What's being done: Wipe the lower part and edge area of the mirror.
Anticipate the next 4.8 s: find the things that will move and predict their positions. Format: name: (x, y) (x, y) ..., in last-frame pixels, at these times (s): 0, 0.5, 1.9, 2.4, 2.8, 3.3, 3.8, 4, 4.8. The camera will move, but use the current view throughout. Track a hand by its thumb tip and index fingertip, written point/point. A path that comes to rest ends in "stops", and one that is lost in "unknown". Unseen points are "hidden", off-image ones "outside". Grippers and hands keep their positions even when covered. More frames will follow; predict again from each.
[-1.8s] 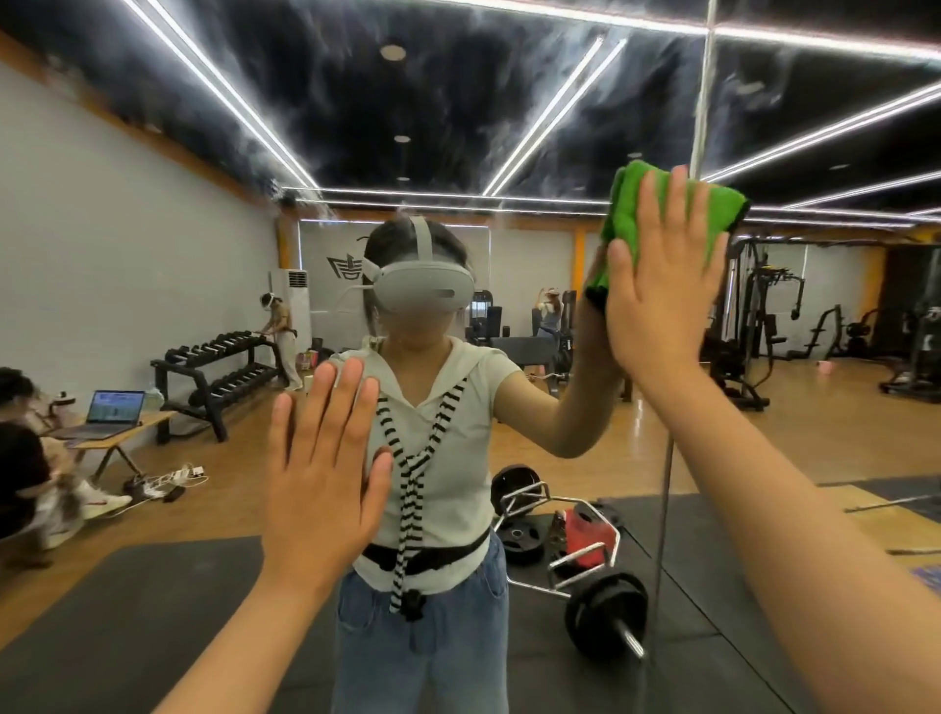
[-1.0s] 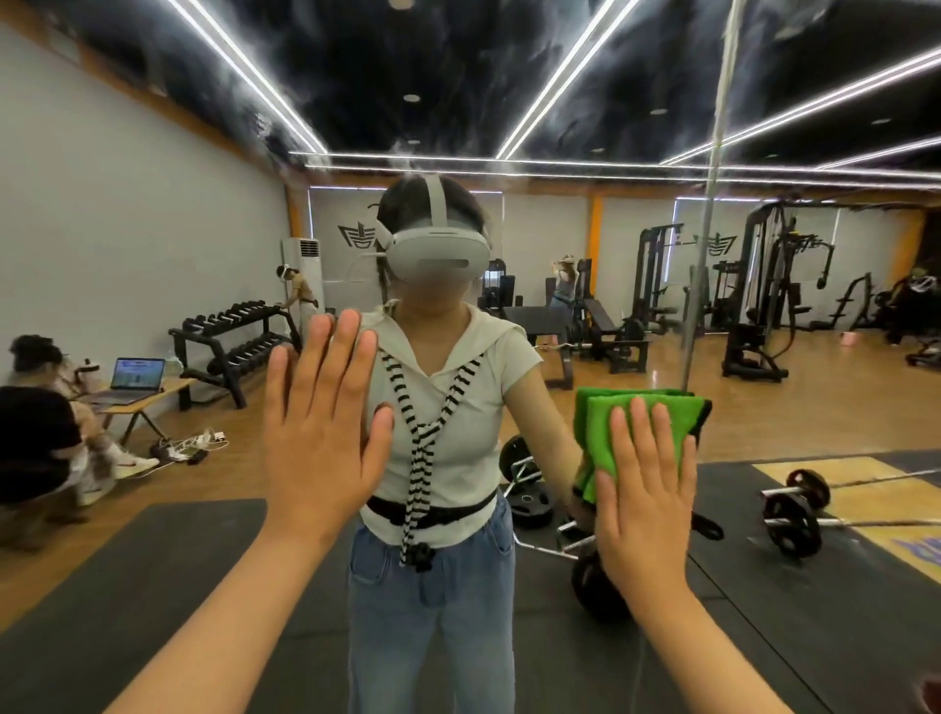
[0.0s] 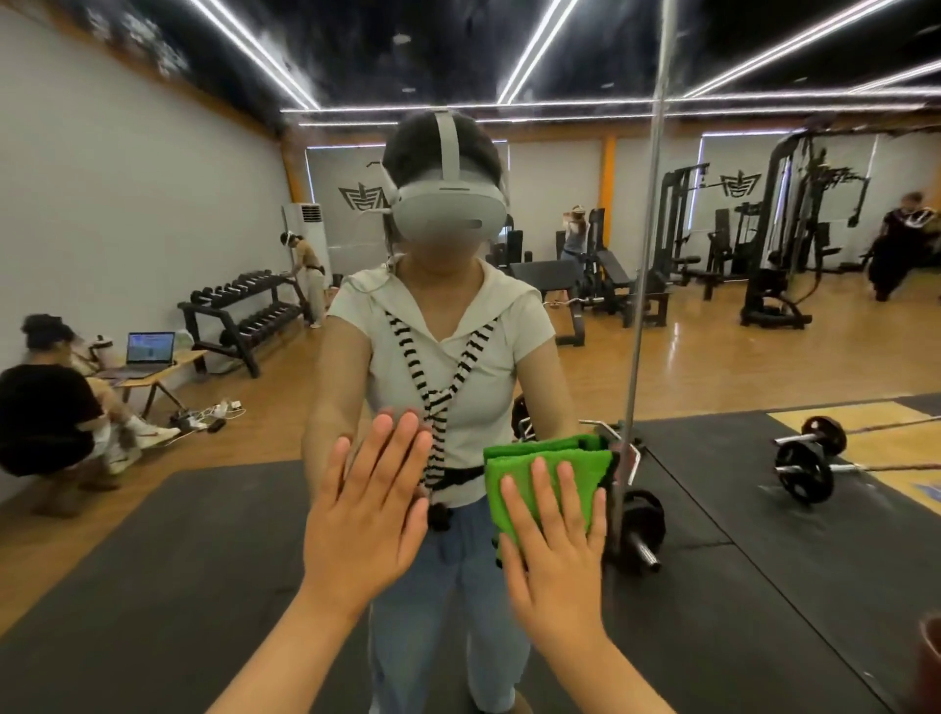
green cleaning cloth: (548, 490) (548, 505) (517, 497) (498, 549) (436, 531) (386, 536) (386, 549) (394, 556) (307, 519)
left hand: (422, 484)/(423, 420) (425, 484)/(423, 422) (421, 486)/(420, 421) (421, 483)/(417, 419) (270, 498)/(232, 434) (274, 498)/(233, 439) (275, 500)/(231, 441) (275, 499)/(232, 442) (135, 532)/(121, 469)
right hand: (510, 519)/(512, 459) (528, 547)/(505, 493) (528, 534)/(481, 493) (523, 588)/(463, 546) (447, 580)/(391, 530) (410, 590)/(340, 545) (387, 602)/(339, 556) (418, 593)/(350, 557) (285, 560)/(253, 510)

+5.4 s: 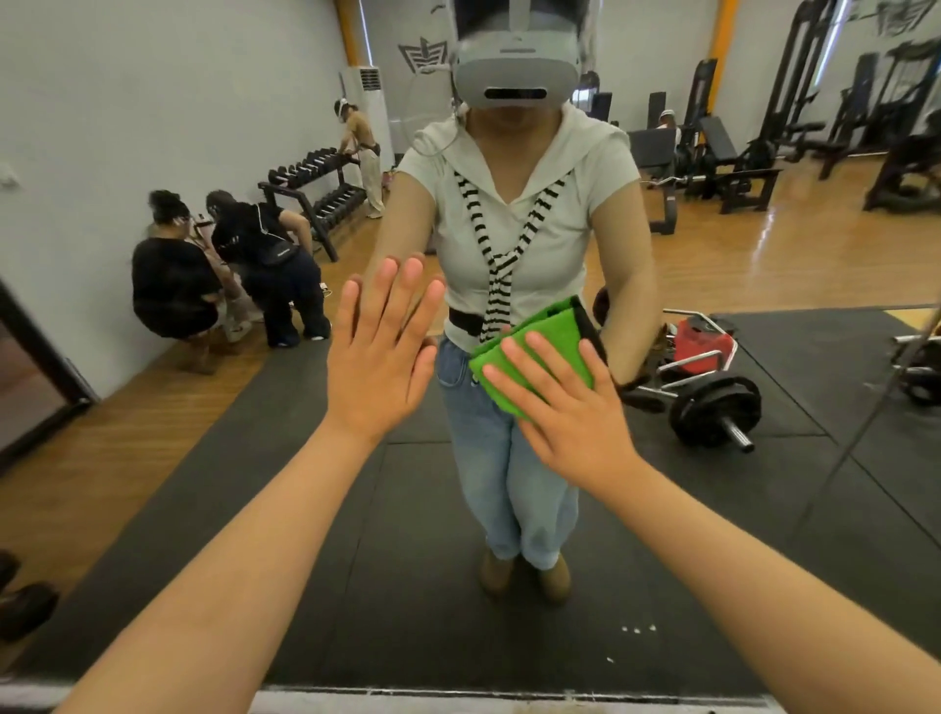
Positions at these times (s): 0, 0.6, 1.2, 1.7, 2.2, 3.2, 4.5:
green cleaning cloth: (535, 358) (485, 415) (424, 430) (374, 410) (416, 382) (339, 411) (456, 413)
left hand: (431, 337)/(432, 275) (431, 337)/(434, 276) (270, 370)/(269, 310) (276, 371)/(254, 312) (279, 373)/(253, 317) stops
right hand: (528, 395)/(491, 352) (505, 445)/(451, 419) (449, 457)/(384, 439) (388, 449)/(326, 416) (390, 403)/(374, 354) (313, 415)/(328, 368) (436, 403)/(492, 391)

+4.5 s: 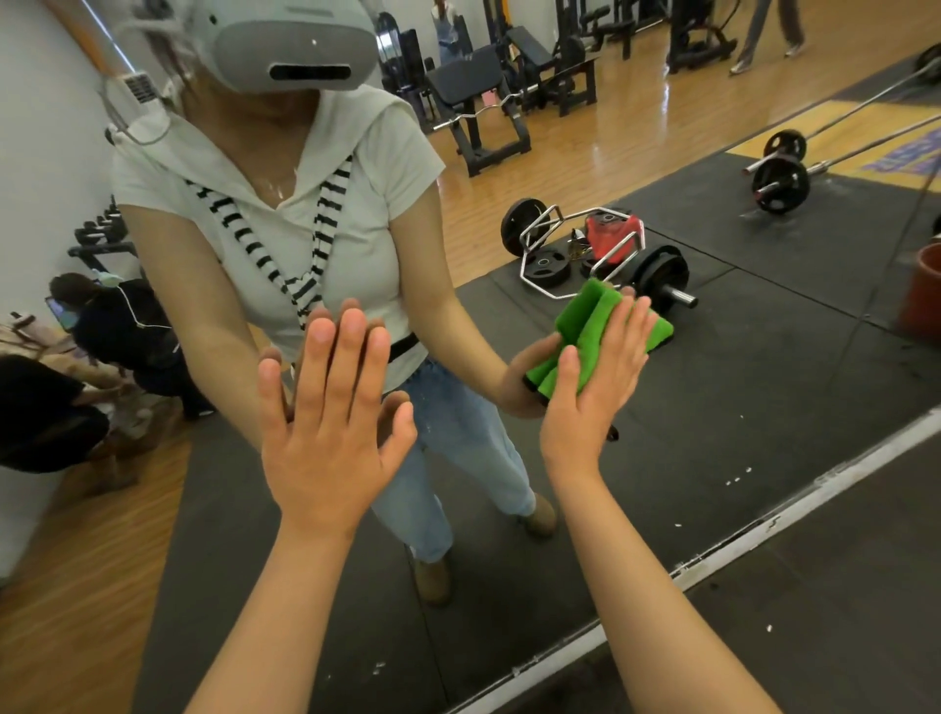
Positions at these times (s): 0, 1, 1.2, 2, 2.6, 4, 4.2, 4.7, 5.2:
green cleaning cloth: (606, 342) (479, 420) (453, 470) (407, 483) (405, 485) (407, 500) (403, 483) (408, 489) (392, 491)
left hand: (396, 392)/(369, 327) (381, 411)/(374, 336) (294, 442)/(282, 366) (212, 467)/(201, 402) (218, 467)/(207, 403) (216, 467)/(203, 408) (218, 469)/(206, 409) (211, 470)/(196, 413) (217, 468)/(198, 412)
right hand: (578, 341)/(635, 301) (445, 425)/(494, 376) (427, 478)/(480, 438) (373, 495)/(433, 441) (362, 500)/(423, 439) (373, 501)/(445, 470) (380, 483)/(437, 451) (386, 484)/(451, 454) (365, 493)/(426, 457)

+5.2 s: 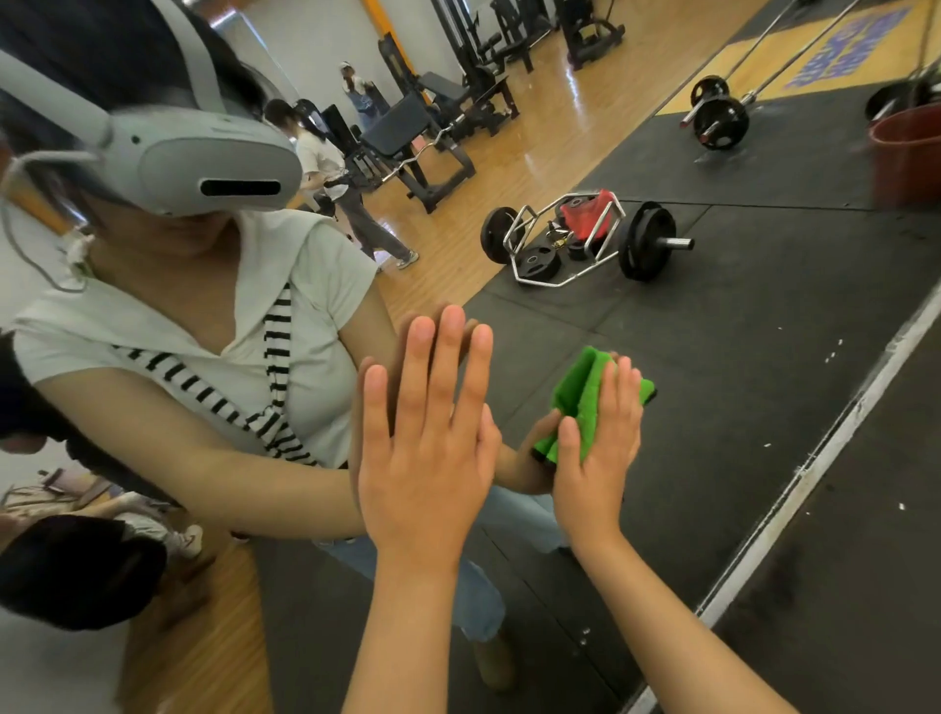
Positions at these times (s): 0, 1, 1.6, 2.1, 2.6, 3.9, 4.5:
green cleaning cloth: (600, 400) (558, 459) (522, 518) (528, 527) (531, 539) (442, 580) (459, 569)
left hand: (475, 396)/(476, 322) (487, 423)/(482, 339) (371, 531)/(366, 457) (377, 535)/(373, 466) (381, 531)/(375, 463) (212, 659)/(212, 588) (190, 663)/(183, 591)
right hand: (575, 411)/(618, 359) (522, 466)/(558, 411) (504, 523)/(551, 471) (521, 522)/(567, 487) (521, 535)/(562, 492) (416, 581)/(460, 518) (429, 577)/(490, 513)

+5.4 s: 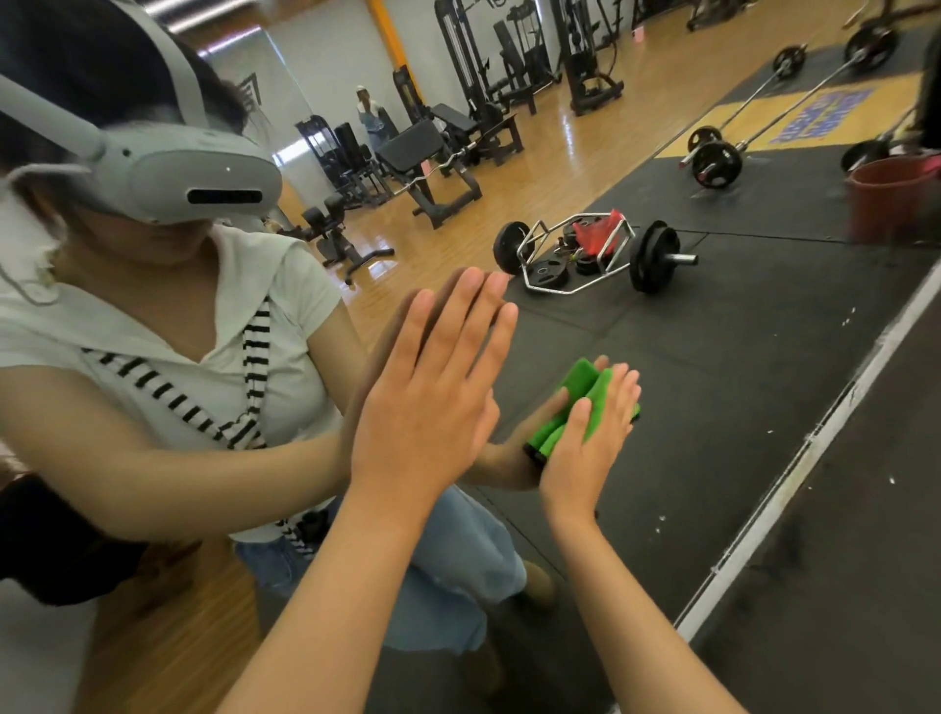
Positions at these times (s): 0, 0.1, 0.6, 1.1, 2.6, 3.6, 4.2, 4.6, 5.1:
green cleaning cloth: (588, 409) (563, 401) (576, 407) (602, 429) (564, 460) (492, 430) (468, 413) (452, 409) (452, 443)
left hand: (482, 369)/(505, 286) (477, 365)/(502, 282) (477, 364)/(502, 285) (476, 365)/(502, 287) (363, 455)/(383, 368) (337, 454)/(348, 367) (319, 448)/(287, 352) (326, 443)/(288, 350) (330, 441)/(294, 353)
right hand: (590, 399)/(624, 367) (552, 385)/(591, 342) (564, 395)/(604, 351) (598, 418)/(633, 391) (560, 449)/(593, 418) (460, 410)/(507, 353) (435, 392)/(479, 323) (421, 385)/(466, 317) (406, 427)/(439, 355)

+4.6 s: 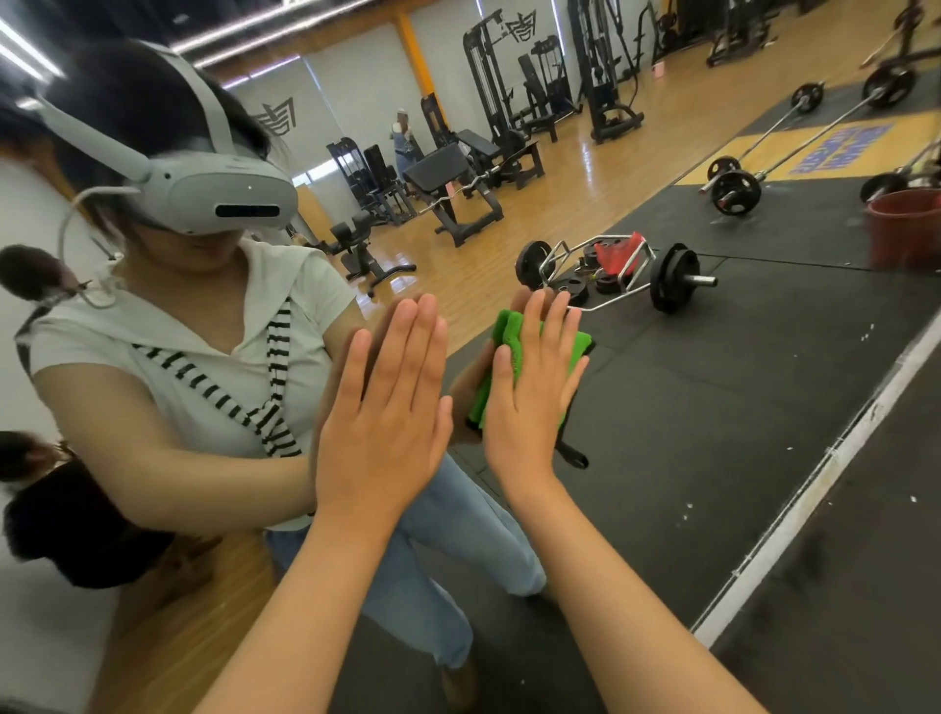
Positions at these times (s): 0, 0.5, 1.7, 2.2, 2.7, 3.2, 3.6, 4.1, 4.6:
green cleaning cloth: (534, 365) (531, 394) (527, 404) (499, 432) (440, 458) (452, 444) (445, 409) (505, 483) (514, 478)
left hand: (444, 379)/(429, 300) (443, 380)/(430, 304) (440, 383)/(430, 308) (393, 414)/(410, 336) (268, 492)/(265, 413) (268, 490)/(263, 415) stops
right hand: (510, 344)/(548, 291) (496, 378)/(521, 323) (507, 385)/(539, 335) (480, 410)/(508, 358) (412, 439)/(440, 378) (426, 426)/(454, 365) (415, 403)/(436, 342) (506, 472)/(512, 460) (477, 474)/(503, 459)

